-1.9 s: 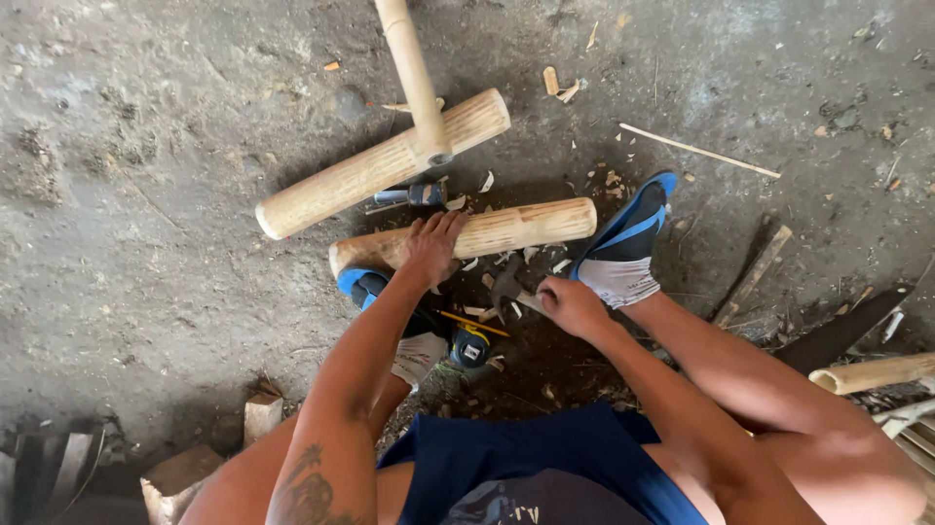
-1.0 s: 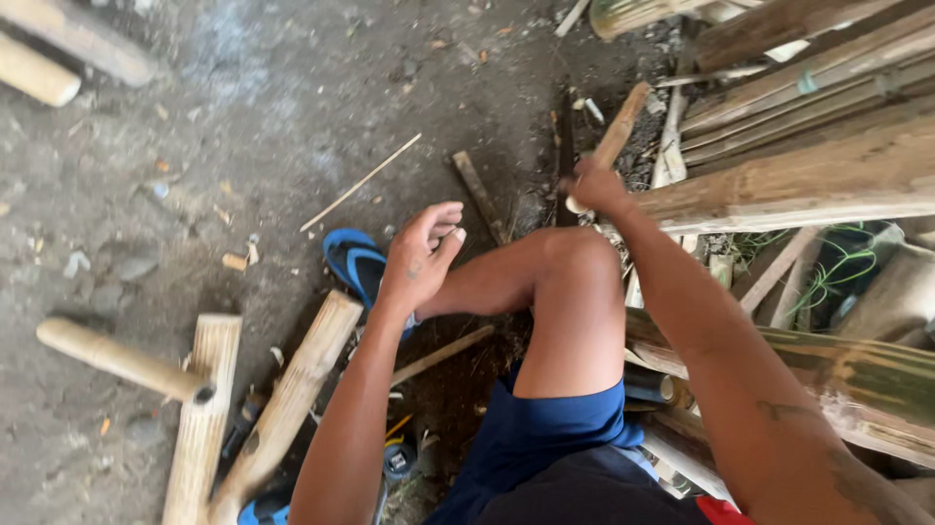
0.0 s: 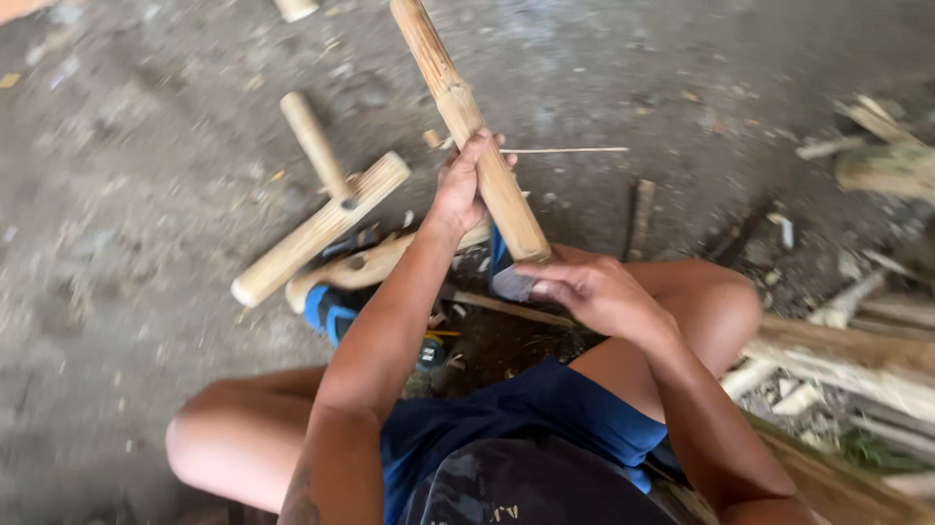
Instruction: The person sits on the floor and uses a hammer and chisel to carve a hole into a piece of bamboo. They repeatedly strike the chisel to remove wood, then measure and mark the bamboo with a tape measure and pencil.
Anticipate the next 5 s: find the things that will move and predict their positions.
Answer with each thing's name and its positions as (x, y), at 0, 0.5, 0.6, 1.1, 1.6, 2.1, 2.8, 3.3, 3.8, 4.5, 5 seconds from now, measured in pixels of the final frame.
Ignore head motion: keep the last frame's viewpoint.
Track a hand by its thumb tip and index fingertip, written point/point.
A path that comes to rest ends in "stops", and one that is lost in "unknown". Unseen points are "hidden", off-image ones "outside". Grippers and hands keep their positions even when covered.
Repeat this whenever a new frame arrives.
thick bamboo piece with carved holes: (383, 262) (383, 262) (383, 262) (383, 262) (416, 283) (394, 270) stops
slim bamboo tube: (470, 128) (388, 184) (353, 188) (307, 171) (315, 178) (393, 187) (420, 190) (410, 201) (422, 205) (423, 208) (421, 214)
yellow pencil: (450, 355) (450, 355) (450, 355) (440, 355) (464, 261) (469, 273) (469, 287) hidden hidden (476, 293) (446, 299)
left hand: (485, 131)/(493, 132) (369, 130)/(349, 127) (358, 126)/(332, 123) (348, 156)/(313, 142) (354, 163)/(328, 148) (433, 206)/(411, 172) (457, 211)/(439, 172) (449, 218)/(435, 181) (455, 227)/(443, 185) (449, 230)/(442, 201) (449, 233)/(442, 201)
right hand: (538, 283)/(522, 263) (459, 265)/(462, 233) (459, 269)/(463, 254) (456, 348)/(459, 348) (467, 265)/(445, 247) (447, 269)/(441, 236) (454, 262)/(448, 241) (455, 262)/(449, 247) (456, 257)/(450, 248) (461, 291)/(457, 277) (436, 291)/(436, 285)

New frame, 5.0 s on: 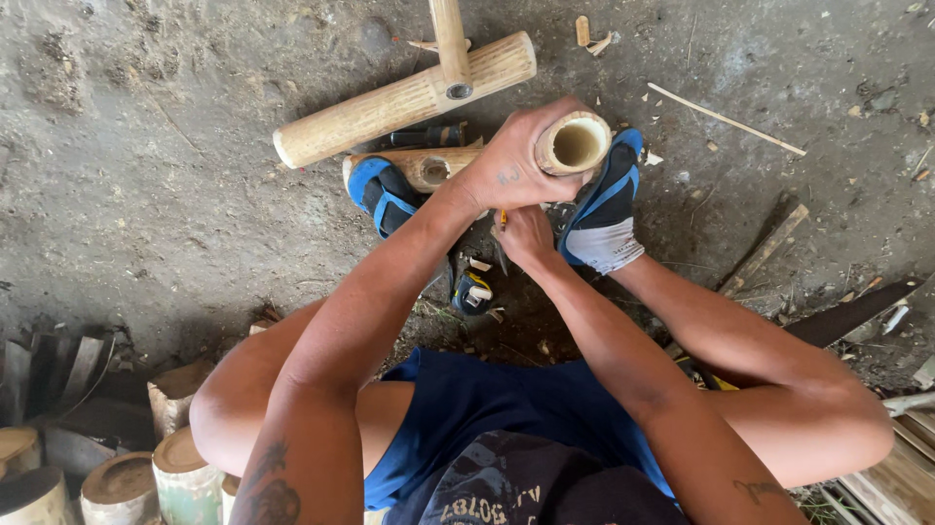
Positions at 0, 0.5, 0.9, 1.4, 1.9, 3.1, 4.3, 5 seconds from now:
claw hammer: (501, 258) (501, 258) (501, 258) (501, 258) (501, 258) (501, 258) (547, 174) (598, 257)
slim bamboo tube: (565, 147) (570, 155) (562, 151) (558, 120) (563, 70) (522, 6) (584, 67) (584, 67)
yellow pencil: (504, 220) (582, 200) (559, 166) (531, 124) (504, 82) (691, 120) (697, 158) (697, 158)
chisel with dark handle: (425, 137) (425, 137) (425, 137) (425, 137) (425, 137) (425, 137) (431, 137) (463, 171)
left hand: (581, 178)/(592, 130) (583, 189)/(596, 137) (578, 180)/(590, 133) (584, 161)/(584, 101) (587, 116)/(585, 56) (533, 74)/(497, 37) (445, 152)/(455, 118) (483, 173)/(471, 156)
right hand: (500, 212)/(501, 204) (551, 194)/(542, 185) (543, 185)/(548, 175) (543, 137)/(548, 126) (515, 113)/(517, 105) (695, 141)/(697, 140) (550, 174)/(558, 177) (594, 232)/(597, 235)

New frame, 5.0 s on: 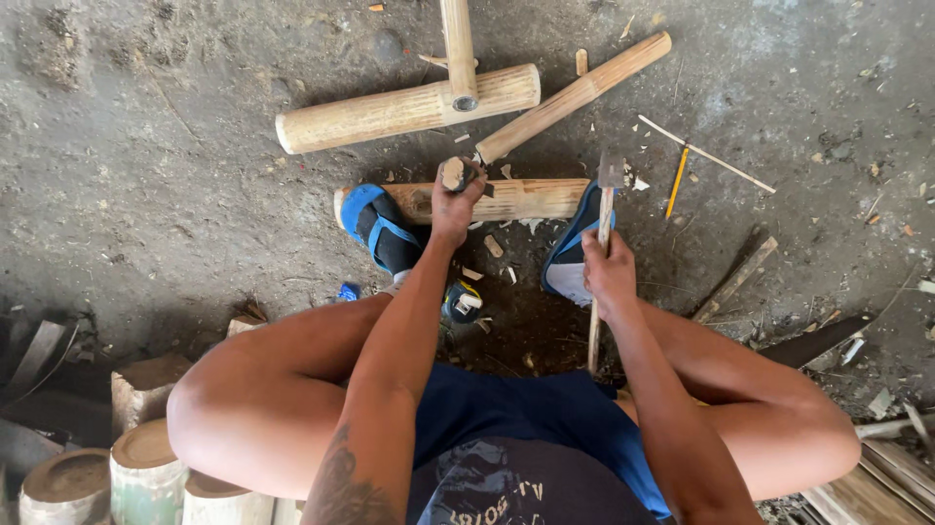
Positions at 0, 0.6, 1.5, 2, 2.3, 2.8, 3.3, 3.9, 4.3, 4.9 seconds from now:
claw hammer: (603, 233) (593, 223) (429, 132) (428, 113) (492, 175) (575, 236) (581, 242) (609, 237) (589, 222) (677, 211)
chisel with dark handle: (462, 176) (461, 181) (459, 188) (469, 187) (468, 190) (487, 155) (497, 151) (540, 168) (550, 186) (556, 182)
left hand: (481, 179)/(470, 162) (481, 179)/(469, 168) (485, 190)/(475, 170) (489, 189)/(477, 170) (490, 187)/(483, 173) (504, 145)/(498, 158) (524, 157)/(505, 133) (555, 186)/(558, 155) (550, 210)/(571, 171) (553, 204)/(569, 182)
right hand: (583, 236)/(585, 240) (576, 234)/(576, 235) (475, 164)/(477, 150) (472, 156)/(478, 139) (518, 193)/(518, 179) (565, 247)/(571, 249) (567, 249)/(575, 254) (592, 244)/(596, 250) (589, 232)/(598, 225) (707, 218)/(683, 214)

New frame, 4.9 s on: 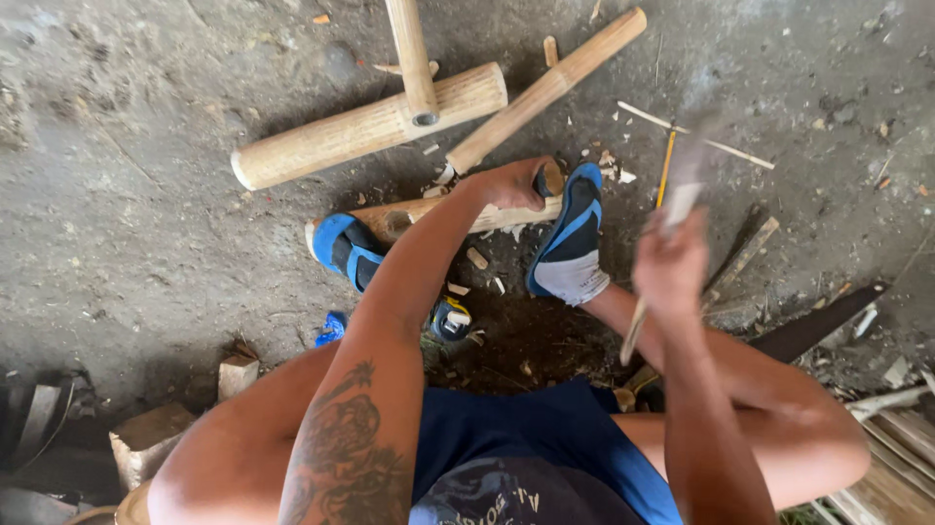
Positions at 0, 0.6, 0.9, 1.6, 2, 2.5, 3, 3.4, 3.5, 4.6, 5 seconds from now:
claw hammer: (675, 211) (579, 233) (572, 246) (566, 258) (534, 196) (461, 195) (566, 242) (574, 256) (576, 255) (559, 226) (550, 234)
chisel with dark handle: (544, 181) (499, 233) (435, 169) (433, 189) (445, 201) (451, 210) (494, 147) (454, 156) (461, 152) (508, 196) (499, 196)
left hand: (539, 211)/(556, 185) (495, 235)/(509, 201) (451, 173)/(426, 148) (455, 188)/(427, 174) (471, 203)/(451, 181) (476, 205)/(459, 189) (513, 161)/(489, 146) (473, 154)/(457, 138) (486, 151)/(468, 134) (524, 216)/(520, 167) (515, 220)/(516, 179)
right hand: (708, 217)/(682, 212) (573, 246)/(575, 238) (563, 259)/(565, 257) (556, 271)/(557, 268) (534, 215)/(542, 194) (485, 210)/(485, 192) (565, 258)/(566, 251) (569, 274)/(571, 270) (569, 273)/(571, 267) (561, 242)/(572, 225) (544, 248)/(554, 233)

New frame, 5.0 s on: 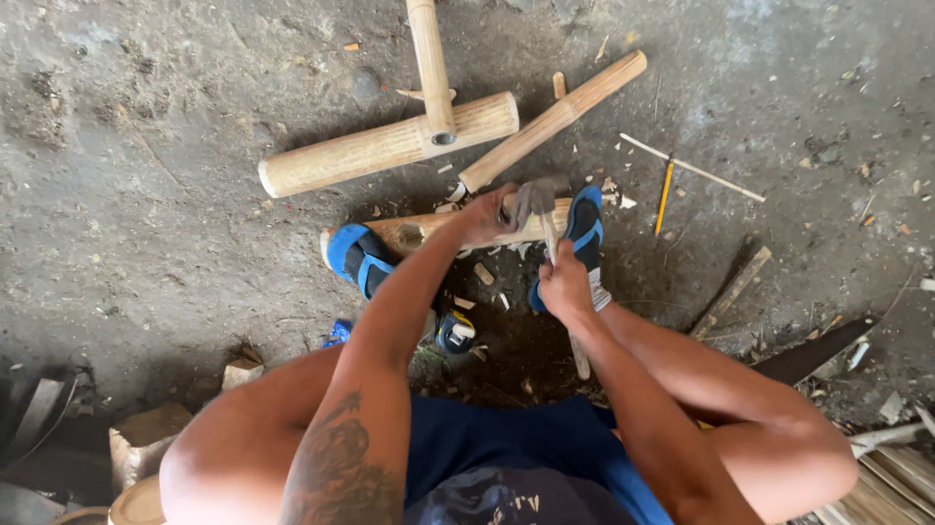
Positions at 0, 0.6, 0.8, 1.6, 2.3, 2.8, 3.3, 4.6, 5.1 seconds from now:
claw hammer: (554, 248) (579, 277) (577, 276) (556, 255) (498, 219) (566, 236) (580, 261) (524, 197) (560, 232)
chisel with dark handle: (507, 213) (418, 202) (435, 211) (473, 220) (460, 218) (503, 241) (488, 170) (490, 198) (493, 203)
left hand: (521, 235)/(523, 197) (431, 194)/(405, 190) (453, 213)/(434, 197) (494, 233)/(467, 203) (492, 229)/(457, 198) (507, 252)/(515, 222) (509, 166)/(497, 151) (514, 204)/(510, 178) (508, 214)/(500, 190)
right hand: (548, 261)/(557, 247) (570, 291)/(573, 286) (569, 292)/(571, 289) (549, 267)/(557, 259) (496, 227)/(498, 208) (558, 247)/(566, 243) (573, 275)/(574, 272) (532, 214)/(542, 195) (564, 253)/(572, 238)

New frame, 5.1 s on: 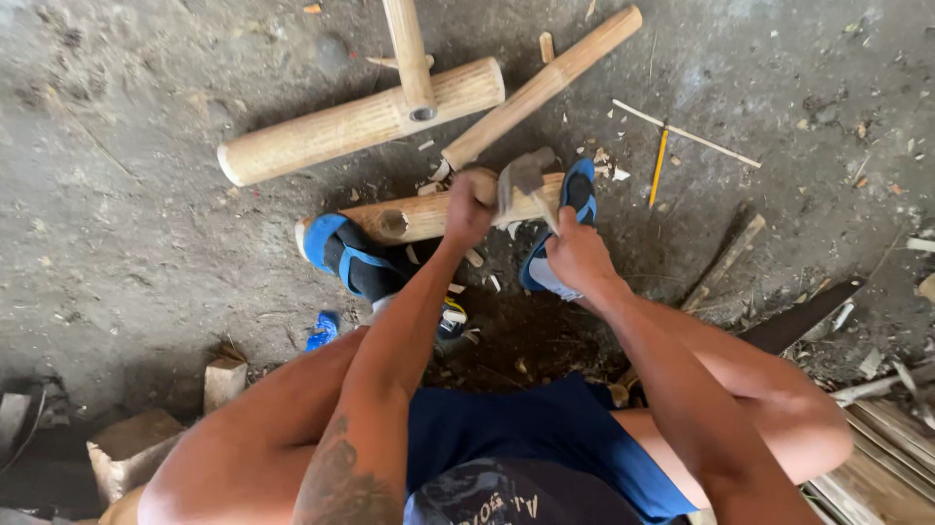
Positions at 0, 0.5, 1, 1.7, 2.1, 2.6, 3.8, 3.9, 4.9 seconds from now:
claw hammer: (552, 219) (575, 223) (569, 219) (542, 144) (534, 212) (571, 211) (548, 208) stops
chisel with dark handle: (481, 190) (468, 177) (467, 168) (482, 181) (476, 189) (493, 169) (490, 194) (494, 198) (470, 149)
left hand: (497, 201)/(488, 176) (493, 186)/(472, 154) (493, 170)/(484, 157) (508, 192)/(500, 174) (502, 214)/(484, 219) (517, 179)/(508, 163) (513, 207)/(508, 189) (514, 218)/(505, 191) (493, 154)/(480, 127)
right hand: (557, 242)/(565, 225) (571, 236)/(577, 228) (564, 231)/(567, 224) (555, 179)/(564, 159) (543, 235)/(554, 221) (569, 229)/(577, 220) (550, 222)/(564, 206) (548, 238)/(561, 219) (544, 229)/(545, 224)

